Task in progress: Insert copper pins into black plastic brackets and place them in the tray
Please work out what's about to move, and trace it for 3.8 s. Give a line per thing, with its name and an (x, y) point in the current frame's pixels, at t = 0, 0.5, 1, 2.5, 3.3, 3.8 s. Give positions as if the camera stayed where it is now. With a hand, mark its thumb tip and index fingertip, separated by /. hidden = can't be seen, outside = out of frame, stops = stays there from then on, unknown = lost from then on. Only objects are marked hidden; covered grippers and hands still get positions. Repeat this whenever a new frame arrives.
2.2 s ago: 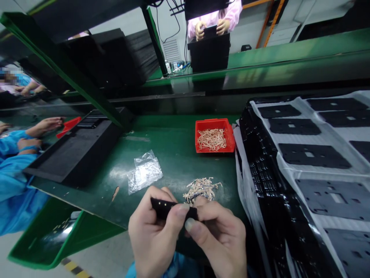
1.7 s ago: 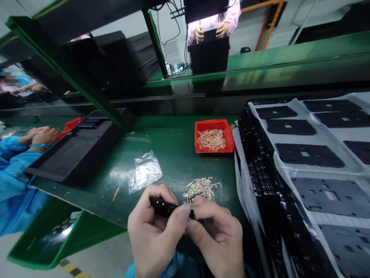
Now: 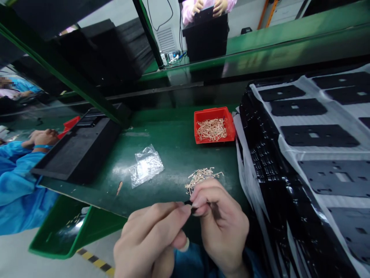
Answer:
black plastic bracket: (186, 206) (184, 249) (185, 246) (198, 233) (216, 228) (217, 227)
right hand: (197, 198)/(193, 214) (213, 252)/(206, 239) (214, 222)/(202, 246) (221, 223)/(209, 223) (233, 221)/(223, 232) (232, 211)/(227, 227)

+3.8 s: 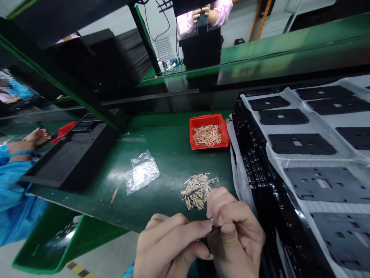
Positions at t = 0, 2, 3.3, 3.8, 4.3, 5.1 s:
black plastic bracket: (208, 236) (200, 248) hidden hidden hidden hidden
thin bent copper pin: hidden hidden hidden hidden (172, 170) (163, 203)
left hand: (205, 241)/(207, 227) (183, 229)/(184, 228) (186, 108)/(182, 103) (188, 182)/(185, 178) (176, 170)/(174, 176) (182, 203)/(167, 205)
right hand: (222, 219)/(218, 235) (222, 230)/(212, 235) (141, 253)/(159, 240) outside/(168, 272) (142, 256)/(164, 251) (191, 213)/(174, 225)

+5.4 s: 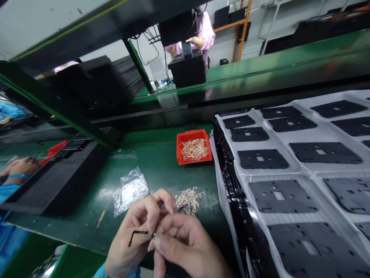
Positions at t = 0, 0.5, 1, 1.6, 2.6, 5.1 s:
black plastic bracket: (312, 249) (312, 249) (312, 249) (312, 249) (312, 249) (153, 228)
thin bent copper pin: (141, 232) (142, 239) (140, 237) (157, 230) (153, 217) hidden
left hand: (160, 229)/(147, 233) (158, 229)/(147, 235) (156, 229)/(148, 236) (158, 232)/(160, 229) (141, 204)/(147, 214) (149, 234)/(144, 216)
right hand: (155, 242)/(148, 253) (156, 242)/(149, 254) (154, 242)/(146, 249) (162, 232)/(161, 236) (160, 229)/(151, 236) outside

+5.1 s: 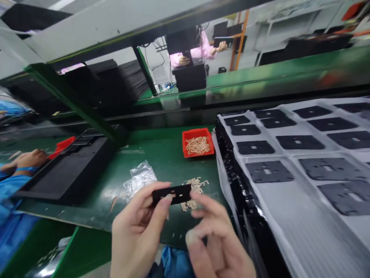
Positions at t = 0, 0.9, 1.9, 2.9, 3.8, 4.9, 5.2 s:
black plastic bracket: (172, 195) (183, 195) (187, 198) (185, 206) stops
left hand: (172, 196)/(167, 185) (181, 192)/(183, 182) (184, 193)/(186, 186) (173, 188)/(178, 197) (166, 184)/(171, 198) (182, 184)/(181, 194) (181, 187)/(186, 189)
right hand: (189, 230)/(192, 239) (188, 184)/(188, 189) (192, 187)/(191, 190) (190, 196)/(187, 196) (192, 190)/(186, 198) (192, 187)/(188, 195) (191, 186)/(190, 176)

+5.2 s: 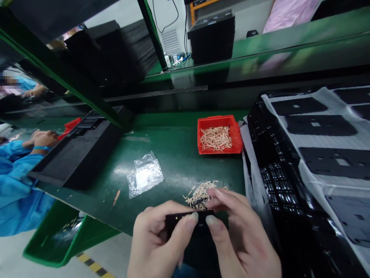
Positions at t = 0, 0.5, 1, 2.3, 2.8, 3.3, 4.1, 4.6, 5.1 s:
black plastic bracket: (197, 236) (198, 239) (200, 234) (190, 233) (184, 235) (184, 237) (180, 249) outside outside
left hand: (197, 211)/(203, 215) (200, 217)/(203, 234) (202, 209)/(207, 225) (187, 221)/(191, 224) (180, 202)/(178, 234) (164, 214)/(185, 231) (189, 246)/(185, 241) outside/(211, 268) unknown
right hand: (211, 211)/(211, 197) (206, 217)/(203, 214) (216, 213)/(211, 223) (224, 266)/(203, 227) (200, 260)/(197, 218) (206, 225)/(195, 225) (200, 235)/(195, 250) (245, 254)/(231, 265) outside

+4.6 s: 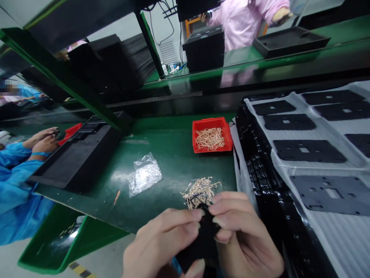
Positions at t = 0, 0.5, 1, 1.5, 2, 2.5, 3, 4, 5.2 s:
black plastic bracket: (198, 241) (197, 267) (191, 272) (190, 250) (177, 239) outside outside outside (214, 270)
right hand: (226, 220)/(215, 230) (237, 261)/(219, 261) (226, 260)/(212, 261) (205, 243)/(197, 250) (195, 234)/(189, 250) (217, 266)/(200, 272) outside (242, 265)/(228, 275) (232, 243)/(223, 276)

